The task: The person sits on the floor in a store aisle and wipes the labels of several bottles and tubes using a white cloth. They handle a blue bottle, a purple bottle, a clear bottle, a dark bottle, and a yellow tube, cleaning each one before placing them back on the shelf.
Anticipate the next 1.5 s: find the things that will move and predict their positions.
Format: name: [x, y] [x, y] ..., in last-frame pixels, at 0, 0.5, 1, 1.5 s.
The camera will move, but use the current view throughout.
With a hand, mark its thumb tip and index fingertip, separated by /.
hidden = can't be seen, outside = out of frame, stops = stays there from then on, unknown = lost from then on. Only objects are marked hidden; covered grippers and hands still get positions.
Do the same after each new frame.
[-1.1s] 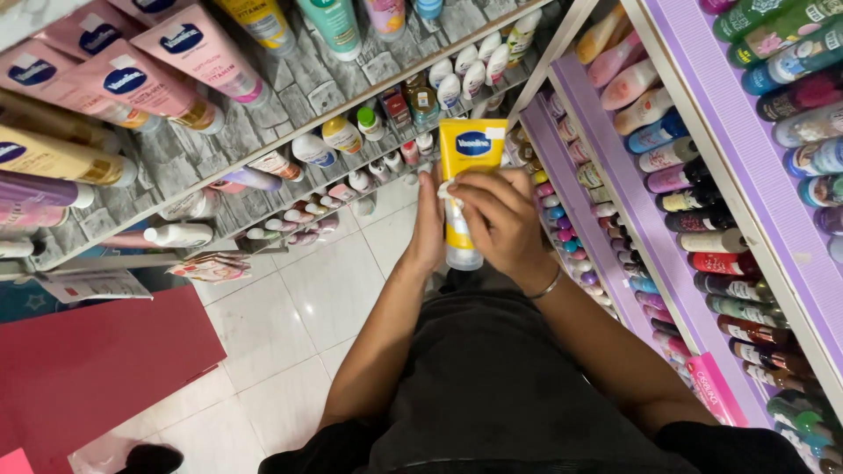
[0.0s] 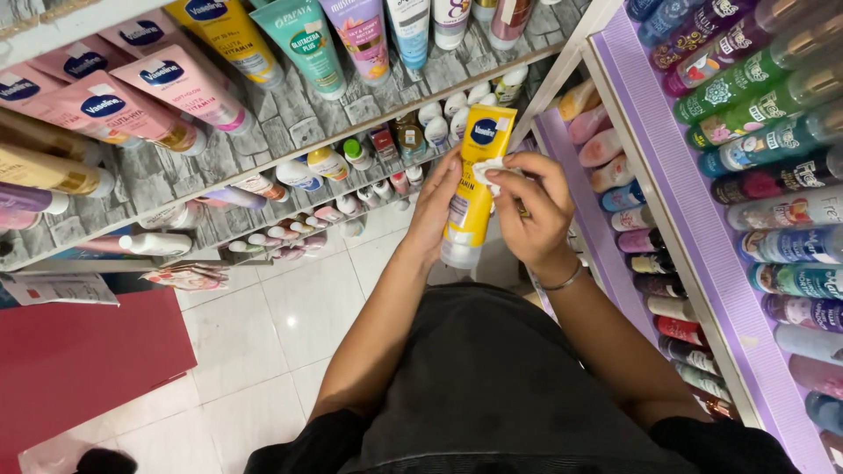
yellow Vaseline tube: [476, 186] [470, 197] [483, 190] [486, 167]
small white cloth: [490, 172] [472, 219] [479, 197] [469, 139]
left hand: [451, 162]/[463, 143] [454, 178]/[467, 151] [453, 162]/[489, 163] [452, 134]/[486, 139]
right hand: [495, 181]/[486, 175] [484, 220]/[474, 218] [486, 201]/[477, 195] [479, 150]/[466, 136]

